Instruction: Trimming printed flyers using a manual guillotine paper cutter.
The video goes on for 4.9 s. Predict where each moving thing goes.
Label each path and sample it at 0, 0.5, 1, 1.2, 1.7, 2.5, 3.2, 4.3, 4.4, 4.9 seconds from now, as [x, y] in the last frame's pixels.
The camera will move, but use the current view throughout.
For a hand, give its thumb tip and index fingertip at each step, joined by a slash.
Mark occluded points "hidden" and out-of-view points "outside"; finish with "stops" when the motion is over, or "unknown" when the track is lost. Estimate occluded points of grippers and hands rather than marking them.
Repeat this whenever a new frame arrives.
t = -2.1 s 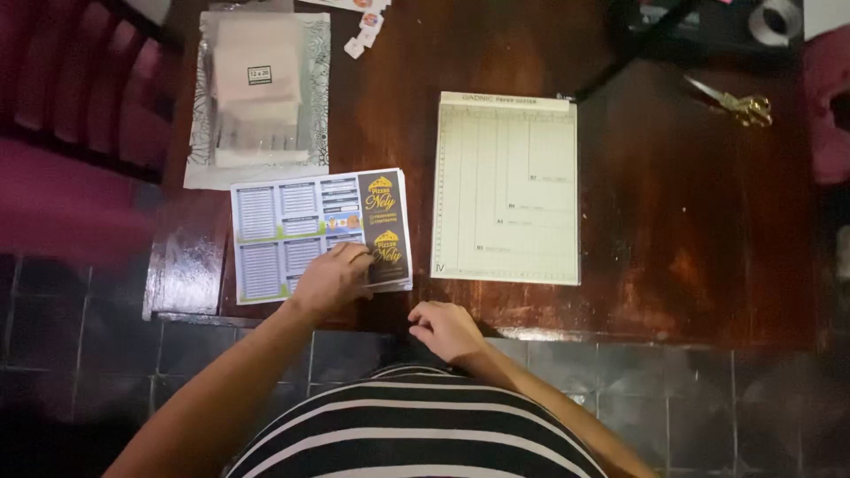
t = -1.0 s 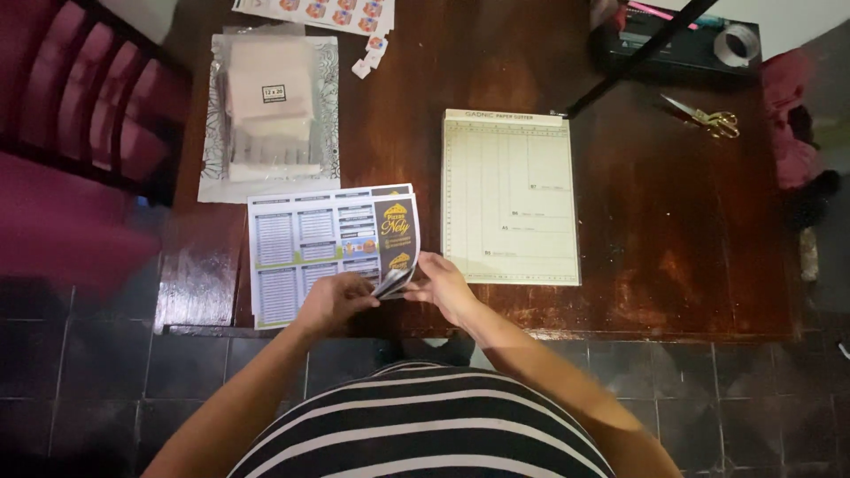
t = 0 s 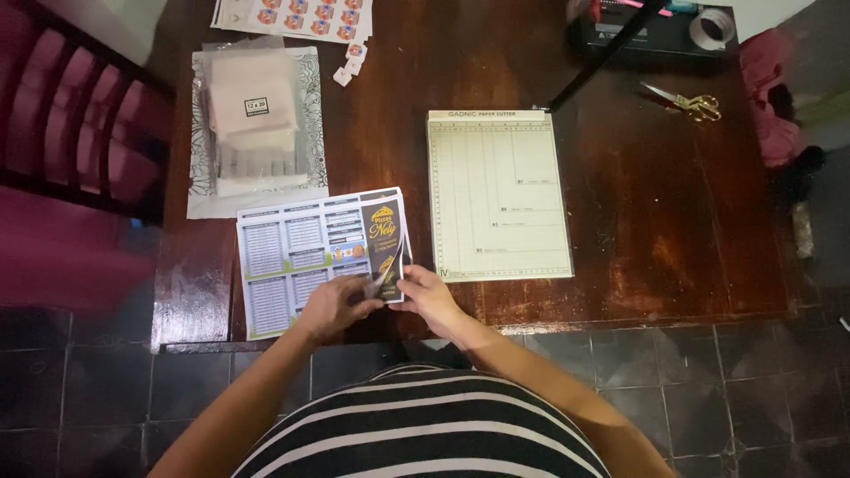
stack of printed flyers: [324, 264] [337, 259] [476, 225] [500, 201] [508, 211] [521, 199] [517, 203] [481, 230] [485, 229] [493, 220]
left hand: [378, 306]/[375, 287] [350, 304]/[338, 291] [397, 212]/[394, 199] [441, 203]/[433, 194] [454, 221]/[438, 206] [458, 206]/[452, 186] [445, 220]/[443, 205] [425, 239]/[414, 228] [428, 239]/[418, 229] [435, 231]/[416, 214]
right hand: [401, 280]/[393, 273] [408, 273]/[408, 263] [564, 240]/[564, 229] [585, 221]/[590, 213] [584, 224]/[586, 209] [585, 224]/[587, 214] [584, 223]/[590, 213] [550, 232]/[561, 211] [553, 233]/[564, 211] [566, 228]/[579, 206]

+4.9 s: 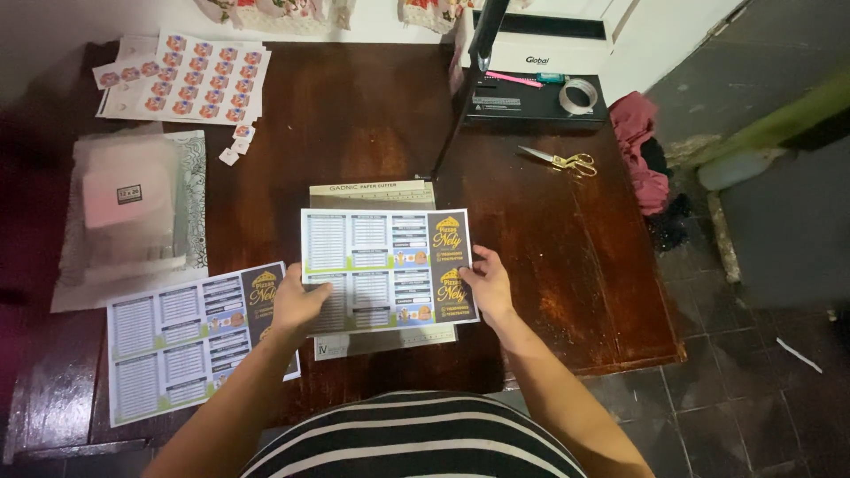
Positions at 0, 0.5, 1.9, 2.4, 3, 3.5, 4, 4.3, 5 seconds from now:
stack of printed flyers: [389, 270] [385, 261] [404, 233] [433, 277] [438, 271] stops
left hand: [329, 287]/[312, 271] [315, 260]/[300, 235] [364, 261]/[365, 251] [398, 283]/[387, 254] [400, 280]/[395, 248] [406, 280]/[404, 243] [423, 312]/[439, 243] stops
right hand: [461, 271]/[473, 249] [462, 227]/[480, 175] [438, 254]/[435, 244] [465, 273]/[476, 252] [468, 269]/[478, 249] stops

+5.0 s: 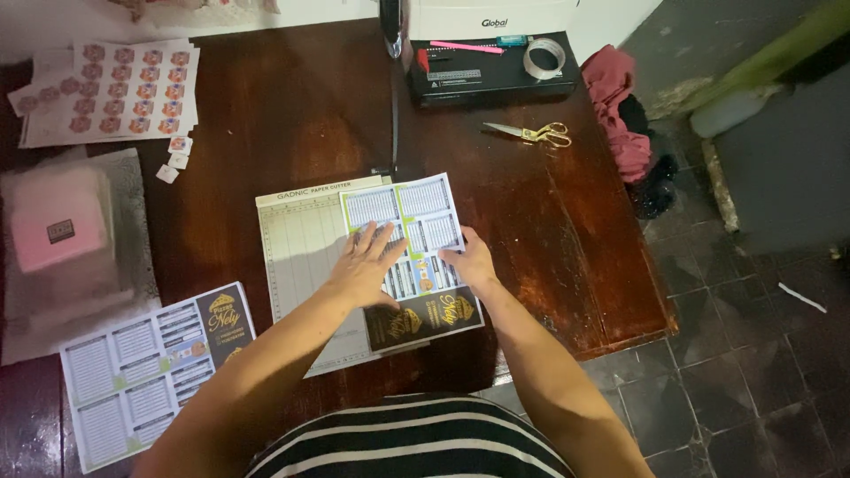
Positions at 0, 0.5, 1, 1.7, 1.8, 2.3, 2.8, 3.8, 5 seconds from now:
right hand: [441, 253]/[451, 231] [441, 252]/[450, 230] [441, 252]/[450, 230] [442, 253]/[452, 230] [442, 250]/[451, 229] [463, 292]/[477, 263] [446, 323]/[453, 311] stops

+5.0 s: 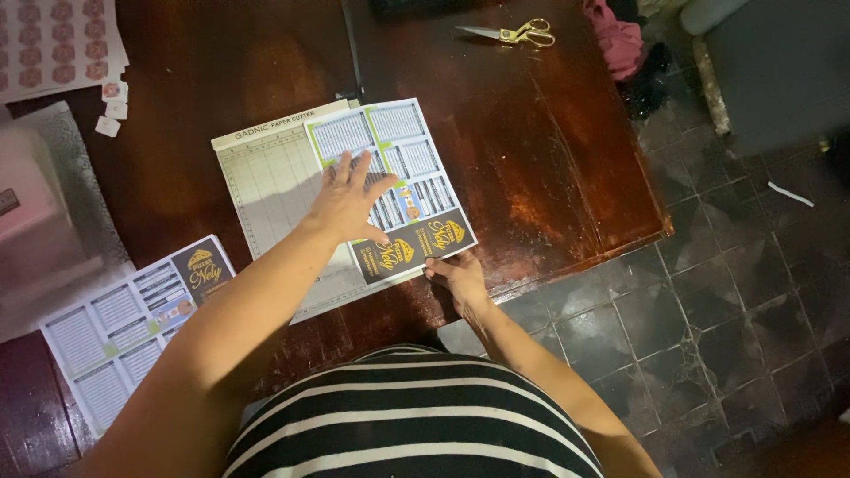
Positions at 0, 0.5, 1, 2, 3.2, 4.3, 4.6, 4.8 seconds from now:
black guillotine blade arm: [351, 40] [351, 40] [351, 40] [351, 40] [352, 9] [400, 209] stops
left hand: [384, 249]/[396, 177] [385, 248]/[400, 193] [384, 250]/[403, 199] [386, 248]/[402, 198] [379, 254]/[355, 163] stops
right hand: [428, 262]/[435, 249] [428, 261]/[436, 248] [428, 260]/[435, 246] [427, 260]/[438, 243] outside [440, 335]/[444, 269] [437, 333]/[446, 275] [439, 326]/[446, 274]

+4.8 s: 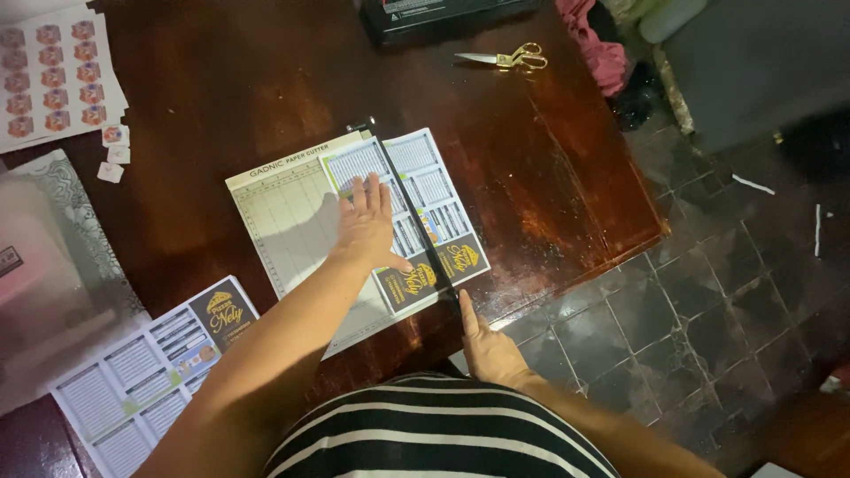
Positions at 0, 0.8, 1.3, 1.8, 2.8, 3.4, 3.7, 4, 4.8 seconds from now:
stack of printed flyers: [405, 219] [384, 223] [387, 223] [385, 221] [387, 228] [392, 227] [395, 224] stops
black guillotine blade arm: [420, 228] [419, 232] [421, 234] [432, 243] [368, 33] [391, 1] stops
right hand: [469, 342]/[472, 291] [467, 353]/[470, 290] [461, 357]/[472, 296] [465, 354]/[480, 297] outside [420, 219]/[426, 215] [413, 212]/[421, 209] [445, 210]/[483, 185] [443, 227]/[474, 170]

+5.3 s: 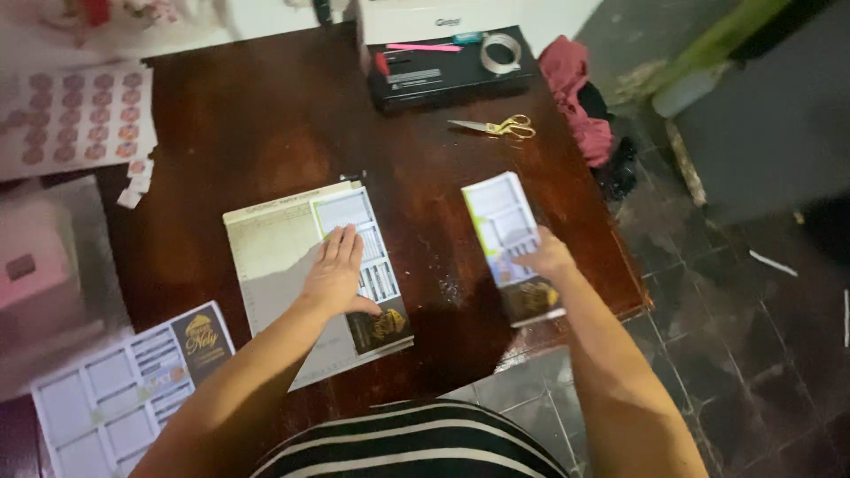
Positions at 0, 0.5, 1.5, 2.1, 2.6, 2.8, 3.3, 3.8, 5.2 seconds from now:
stack of printed flyers: [361, 271] [362, 271] [371, 264] [330, 301] [316, 300] [319, 304] [322, 288] [315, 277] [303, 291]
left hand: [376, 316]/[353, 237] [374, 315]/[353, 240] [357, 250]/[322, 223] [337, 282]/[338, 264] [334, 288]/[337, 275] [337, 292]/[339, 275] [258, 297]/[252, 280] [240, 292]/[237, 283] [237, 309]/[203, 283]
right hand: [510, 261]/[522, 240] [376, 248]/[387, 244] [395, 250]/[397, 252] [402, 270]/[402, 270] [398, 267]/[401, 265] [396, 268]/[398, 268] [408, 255]/[409, 259] [394, 260]/[396, 256] [383, 271]/[395, 261]

